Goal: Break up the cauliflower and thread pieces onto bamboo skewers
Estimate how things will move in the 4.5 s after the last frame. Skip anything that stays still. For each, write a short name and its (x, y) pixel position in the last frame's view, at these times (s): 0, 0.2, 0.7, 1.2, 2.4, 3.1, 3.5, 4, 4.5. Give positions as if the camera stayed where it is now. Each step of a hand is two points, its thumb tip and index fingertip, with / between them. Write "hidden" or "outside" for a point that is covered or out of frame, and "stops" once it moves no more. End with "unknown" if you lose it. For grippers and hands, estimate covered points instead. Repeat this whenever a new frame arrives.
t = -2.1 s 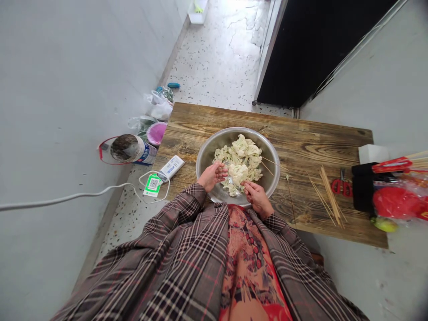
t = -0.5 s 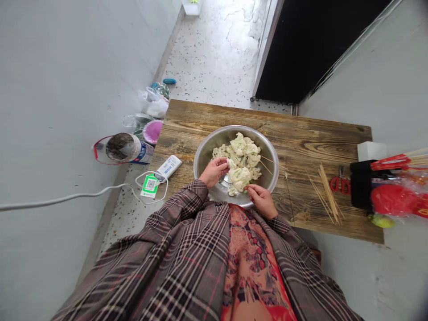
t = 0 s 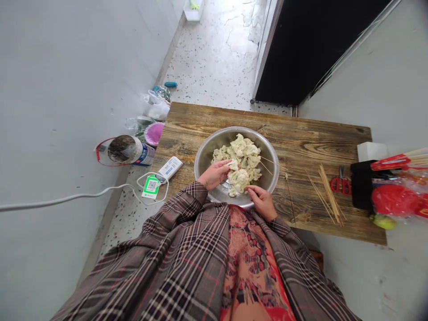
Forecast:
left hand: (234, 167)/(237, 162) (232, 168)/(232, 169) (227, 162)/(227, 165) (228, 163)/(225, 168) (232, 165)/(231, 170) (232, 165)/(229, 173) (235, 165)/(226, 174) (235, 167)/(231, 175) (235, 164)/(236, 170)

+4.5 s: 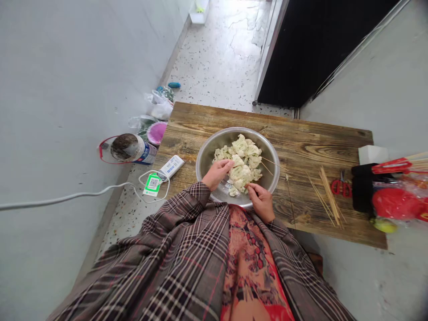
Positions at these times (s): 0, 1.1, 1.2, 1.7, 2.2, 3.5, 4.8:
skewer loaded with cauliflower: (240, 177) (238, 171) (240, 166) (234, 165) (234, 166) (234, 170) (253, 152)
small cauliflower floret: (237, 161) (235, 159) (239, 156) (231, 155) (231, 156) (233, 159) hidden
left hand: (236, 163)/(238, 169) (232, 156)/(237, 159) (227, 152)/(236, 155) (237, 162)/(235, 155) (238, 166)/(234, 158) (234, 160)/(235, 163) (221, 165)/(223, 167)
right hand: (249, 188)/(244, 187) (246, 182)/(241, 183) (248, 179)/(242, 179) (239, 180)/(235, 178) (240, 183)/(235, 178) (240, 186)/(235, 183) (264, 158)/(261, 157)

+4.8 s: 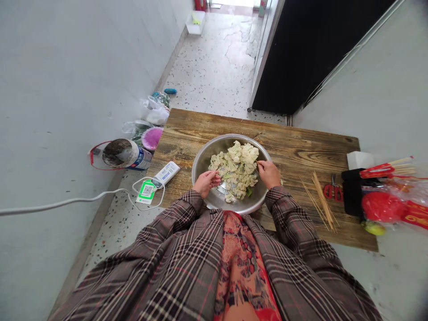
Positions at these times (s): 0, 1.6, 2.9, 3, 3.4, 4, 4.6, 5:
stainless steel basin: (232, 174) (232, 174) (232, 174) (231, 173) (232, 170) (232, 156) (227, 168) (229, 174)
bunch of cauliflower skewers: (239, 153) (242, 154) (269, 160) (273, 160) (269, 160) (259, 152) (243, 154) (238, 159)
left hand: (217, 171)/(219, 173) (252, 179)/(249, 182) unknown
right hand: (259, 164)/(256, 163) (247, 173)/(246, 176) (270, 184)/(267, 188) (273, 185)/(270, 189) (271, 187)/(268, 192) (269, 189)/(265, 194) (255, 180)/(253, 185) (247, 175)/(246, 178)

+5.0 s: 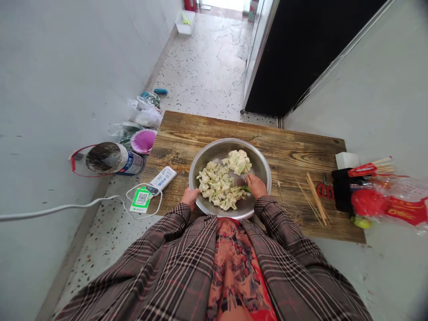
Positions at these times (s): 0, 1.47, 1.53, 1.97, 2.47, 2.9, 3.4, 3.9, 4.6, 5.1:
single bamboo skewer: hidden hidden hidden hidden hidden hidden hidden hidden (279, 194) (297, 189)
right hand: (247, 178)/(245, 181) (247, 170)/(244, 169) (247, 170)/(245, 169) (252, 179)/(249, 175) (257, 181)/(255, 173) (257, 180)/(255, 173) (277, 183)/(276, 176) (291, 195)/(289, 191) (281, 194)/(280, 196) (297, 188)/(294, 186)

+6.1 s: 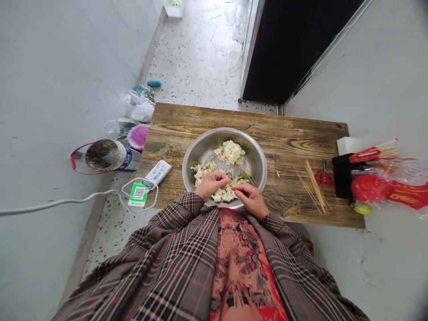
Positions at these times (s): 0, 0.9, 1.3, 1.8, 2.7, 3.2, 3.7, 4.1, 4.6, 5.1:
single bamboo skewer: (237, 188) (247, 186) (246, 186) (231, 181) (230, 184) (229, 185) (230, 185) (230, 184) (231, 186) (231, 187)
slender cauliflower piece: hidden hidden (224, 169) (224, 172) (222, 177) (221, 179) stops
left hand: (231, 180)/(227, 185) (230, 175)/(233, 175) (226, 172)/(226, 170) (223, 171)/(224, 171) (224, 179)/(223, 177) (224, 181)/(221, 179) (223, 180)/(220, 178) (222, 182)/(222, 178) (225, 182)/(221, 179) (226, 184)/(222, 182)
right hand: (235, 191)/(231, 190) (245, 186)/(243, 187) (246, 186)/(244, 187) (235, 189)/(228, 180) (233, 192)/(225, 180) (231, 194)/(223, 181) (233, 195)/(224, 181) (234, 193)/(226, 182) (234, 192)/(228, 189) (233, 191)/(228, 190)

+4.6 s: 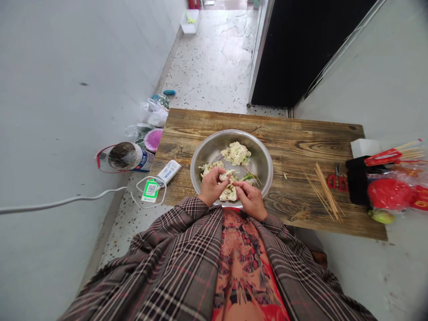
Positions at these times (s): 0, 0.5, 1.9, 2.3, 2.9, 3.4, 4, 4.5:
single bamboo skewer: (235, 183) (234, 184) (252, 180) (249, 183) (242, 184) (242, 184) (239, 185) (237, 187)
slender cauliflower piece: (227, 175) (228, 177) (249, 178) (245, 181) (239, 181) (239, 181) (235, 182) (233, 183)
stemmed cauliflower floret: hidden hidden hidden hidden (225, 163) (233, 170) (227, 164) (226, 162)
left hand: (229, 179)/(226, 176) (230, 181)/(226, 179) (222, 175)/(225, 175) (226, 183)/(229, 182) (224, 165)/(222, 164) (232, 172)/(231, 177) (224, 165)/(225, 170) (222, 164)/(225, 169)
right hand: (237, 188)/(232, 186) (237, 188)/(232, 186) (252, 181)/(250, 181) (249, 184)/(245, 184) (243, 186)/(239, 186) (243, 185)/(239, 184) (240, 188)/(236, 187) (239, 189)/(235, 188)

